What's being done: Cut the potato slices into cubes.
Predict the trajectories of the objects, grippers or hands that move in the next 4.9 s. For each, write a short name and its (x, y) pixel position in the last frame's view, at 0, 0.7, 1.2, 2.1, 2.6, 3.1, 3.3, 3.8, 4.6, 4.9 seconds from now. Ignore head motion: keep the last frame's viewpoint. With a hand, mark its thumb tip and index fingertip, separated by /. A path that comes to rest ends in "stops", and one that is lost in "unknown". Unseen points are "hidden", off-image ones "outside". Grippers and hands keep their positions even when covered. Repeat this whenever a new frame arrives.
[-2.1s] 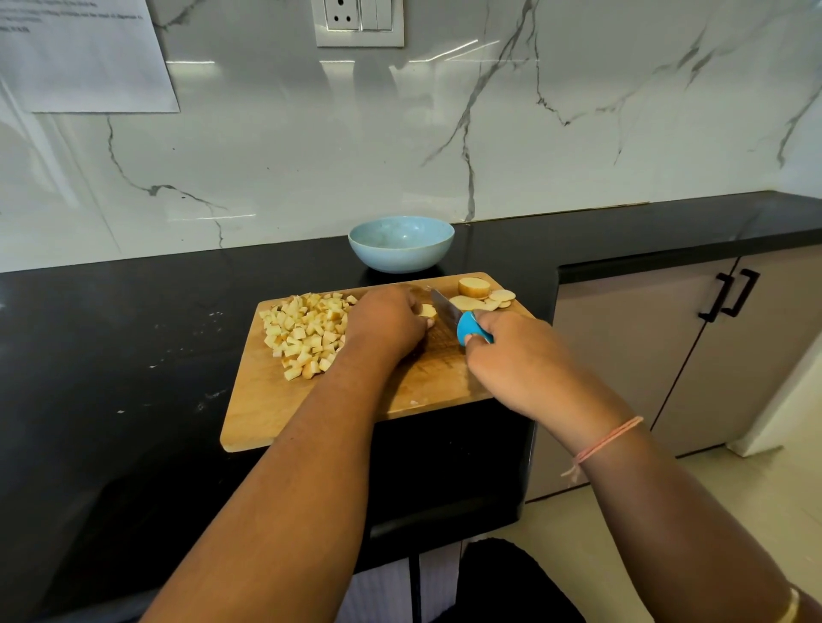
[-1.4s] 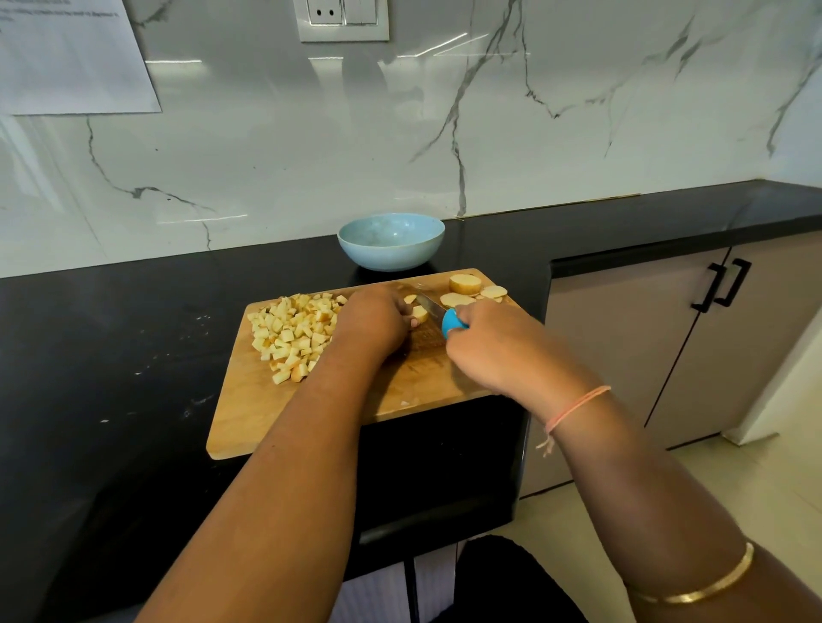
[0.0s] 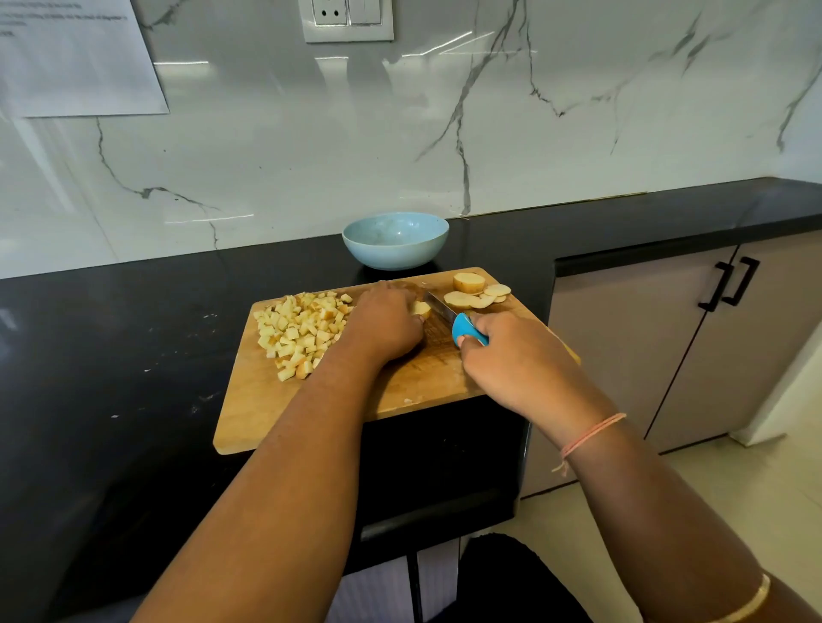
knife with blue handle: (462, 326) (458, 319) (446, 318) (431, 307) (467, 342) (431, 328) (422, 320) (459, 347) (432, 325) (459, 346)
left hand: (418, 314)/(415, 290) (423, 310)/(412, 305) (420, 311)/(413, 319) (410, 312)/(396, 283) (412, 312)/(397, 286) (404, 318)/(387, 270) (409, 313)/(388, 271) (396, 319)/(384, 263) (400, 318)/(378, 251) (394, 315)/(374, 249)
right hand: (457, 326)/(458, 309) (453, 324)/(457, 309) (440, 329)/(443, 322) (427, 319)/(434, 324) (470, 359)/(460, 336) (419, 338)/(424, 320) (412, 337)/(418, 332) (454, 352)/(447, 306) (432, 335)/(428, 322) (461, 360)/(450, 337)

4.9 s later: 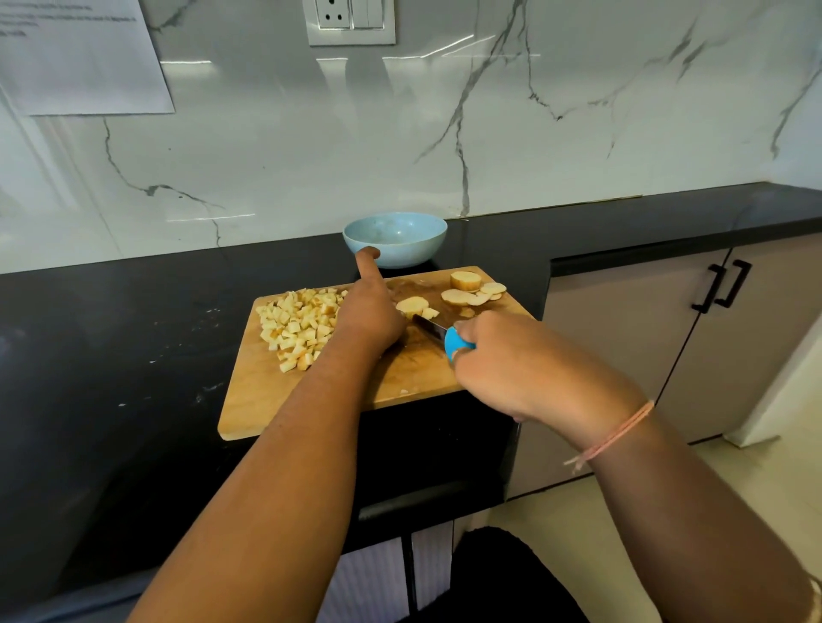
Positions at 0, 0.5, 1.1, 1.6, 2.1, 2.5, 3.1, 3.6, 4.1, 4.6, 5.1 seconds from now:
knife with blue handle: (453, 339) (426, 328) (440, 343) (460, 265) (457, 268) (458, 268) (487, 255) (492, 253) (497, 251) (496, 253) (456, 274)
partly cut potato slices: (412, 306) (414, 306) (415, 306) (419, 306) (410, 302) (432, 313) (368, 328) (371, 345) hidden hidden hidden
small potato end piece: (466, 312) (466, 312) (466, 312) (466, 312) (466, 312) (466, 312) (466, 312) (466, 312) (466, 312) (446, 312) (426, 313)
left hand: (392, 311)/(373, 247) (389, 309)/(372, 245) (384, 304)/(367, 244) (413, 300)/(409, 275) (380, 305)/(391, 300) (457, 299)/(440, 290) (364, 270)/(364, 268) (375, 293)/(372, 299) (443, 293)/(440, 291) (471, 302)/(446, 305) (411, 302)/(409, 304)
right hand: (455, 352)/(445, 331) (421, 335)/(419, 314) (438, 352)/(431, 330) (463, 270)/(455, 275) (462, 272)/(454, 278) (462, 271)/(454, 278) (489, 261)/(473, 276) (493, 261)/(476, 276) (501, 259)/(481, 270) (500, 260)/(479, 269) (463, 278)/(456, 296)

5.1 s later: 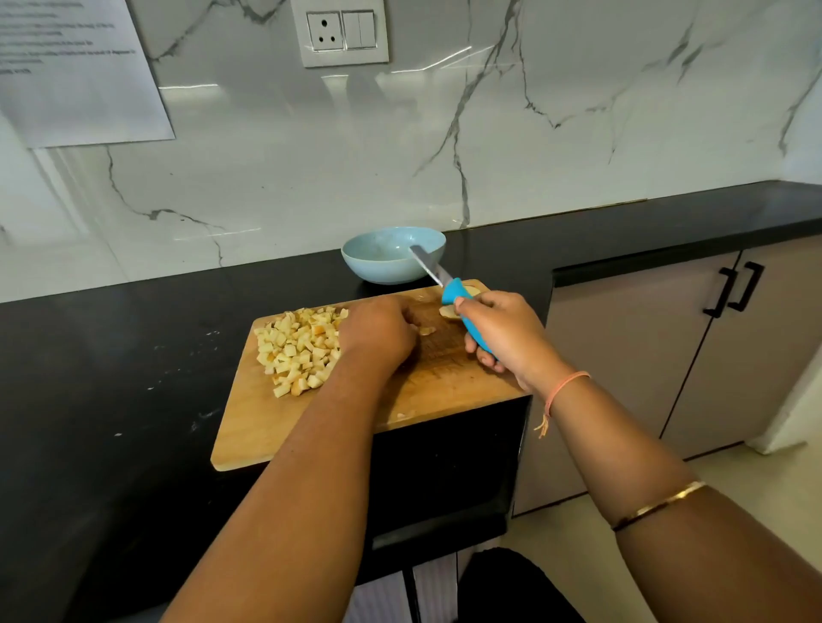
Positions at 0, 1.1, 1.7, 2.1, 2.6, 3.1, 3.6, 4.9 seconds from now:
knife with blue handle: (453, 290) (474, 362) (453, 349) (454, 346) (472, 361) (464, 358) (456, 361) (490, 300)
left hand: (410, 319)/(408, 321) (411, 322)/(413, 337) (406, 319)/(404, 333) (402, 319)/(403, 332) (407, 317)/(405, 329) (415, 325)/(407, 337) (407, 322)/(401, 336) (416, 314)/(404, 318)
right hand: (460, 295)/(455, 312) (475, 376)/(464, 349) (452, 355)/(444, 332) (455, 355)/(447, 338) (468, 367)/(462, 327) (461, 360)/(455, 321) (454, 371)/(447, 344) (488, 305)/(485, 305)

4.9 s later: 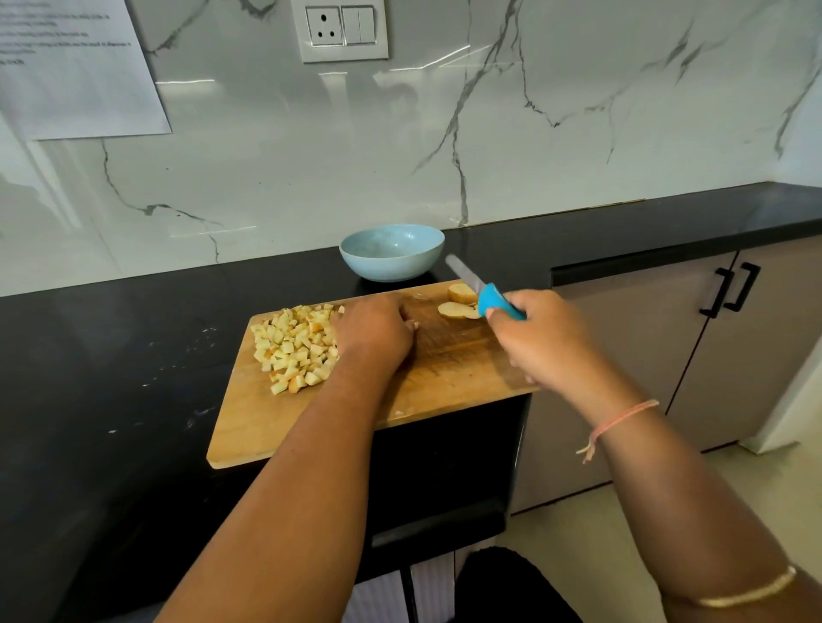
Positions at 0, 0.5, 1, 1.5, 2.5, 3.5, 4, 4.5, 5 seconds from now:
knife with blue handle: (489, 298) (516, 266) (515, 266) (519, 266) (517, 266) (518, 266) (517, 267) (501, 271) (455, 288)
stack of round potato slices: (462, 293) (462, 293) (462, 293) (465, 291) (440, 303) (432, 304) (431, 300) (439, 299) (431, 290)
left hand: (414, 312)/(403, 316) (378, 310)/(376, 303) (465, 281)/(451, 265) (475, 287)/(454, 282) (456, 315)/(430, 271) (452, 312)/(430, 286) (453, 303)/(427, 289) (471, 303)/(433, 291) (449, 288)/(443, 308)
right hand: (488, 303)/(484, 303) (515, 274)/(498, 285) (518, 272)/(499, 284) (519, 272)/(502, 283) (516, 274)/(498, 286) (517, 274)/(499, 284) (516, 273)/(497, 284) (498, 276)/(484, 290) (450, 290)/(443, 298)

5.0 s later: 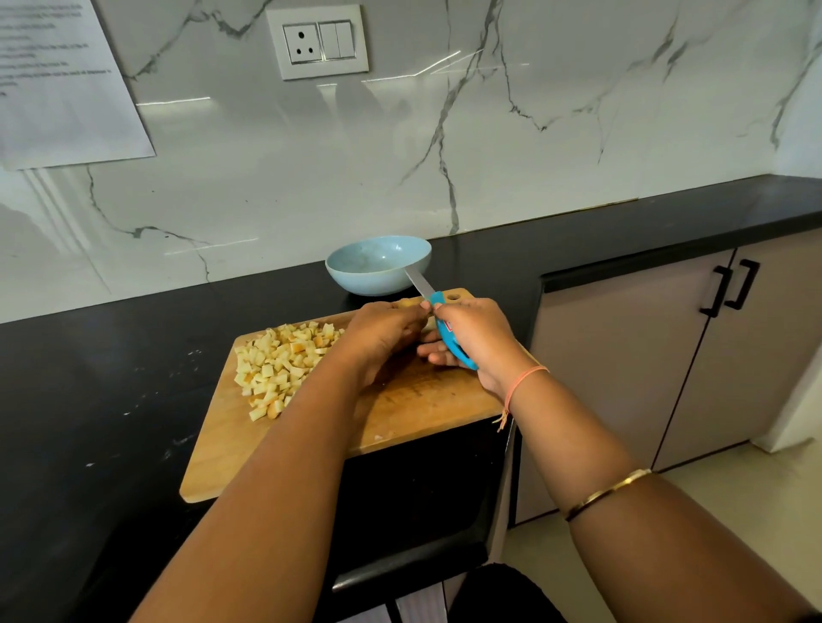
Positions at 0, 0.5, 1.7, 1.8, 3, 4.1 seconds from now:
knife with blue handle: (438, 302) (462, 285) (442, 327) (447, 335) (429, 352) (427, 359)
stack of round potato slices: (414, 306) (403, 308) (406, 337) (396, 337) (388, 340) (386, 341)
left hand: (432, 302)/(427, 322) (422, 292)/(407, 303) (427, 339)/(391, 296) (417, 338)/(384, 294) (401, 334)/(370, 303) (393, 335)/(368, 310)
right hand: (433, 305)/(428, 312) (464, 289)/(449, 293) (443, 332)/(435, 309) (446, 339)/(439, 308) (431, 365)/(426, 340) (432, 364)/(427, 351)

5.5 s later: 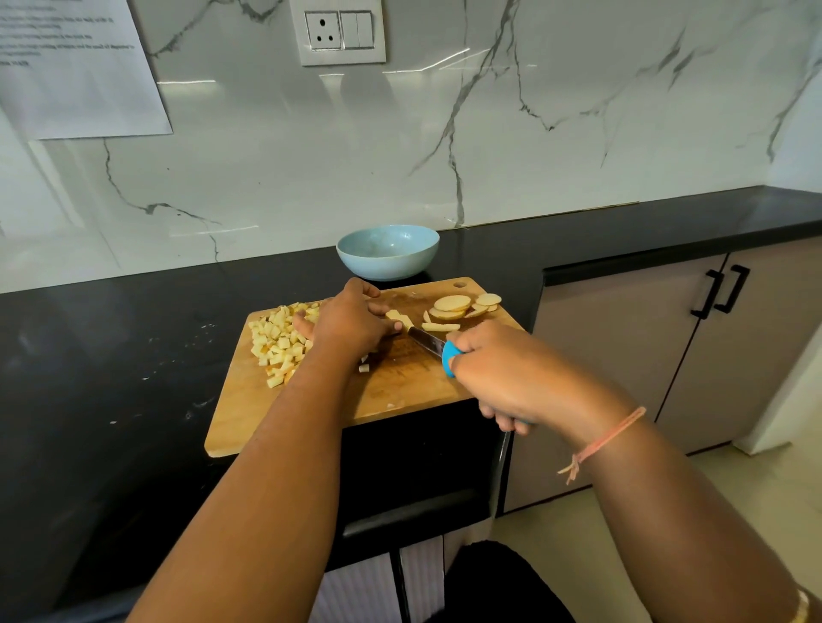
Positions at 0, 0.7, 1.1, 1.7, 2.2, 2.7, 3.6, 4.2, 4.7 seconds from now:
knife with blue handle: (451, 356) (411, 316) (417, 335) (441, 353) (452, 348) (446, 334) (430, 349) (407, 322) (429, 340)
left hand: (396, 312)/(375, 294) (376, 313)/(373, 294) (380, 316)/(368, 288) (379, 317)/(373, 286) (389, 314)/(381, 284) (377, 321)/(384, 293) (374, 318)/(390, 316) (377, 310)/(376, 296) (375, 322)/(368, 288)
right hand: (454, 359)/(444, 346) (408, 328)/(416, 327) (415, 346)/(413, 327) (443, 360)/(439, 345) (451, 358)/(451, 345) (442, 343)/(443, 327) (431, 359)/(440, 373) (400, 331)/(406, 324) (427, 351)/(424, 339)

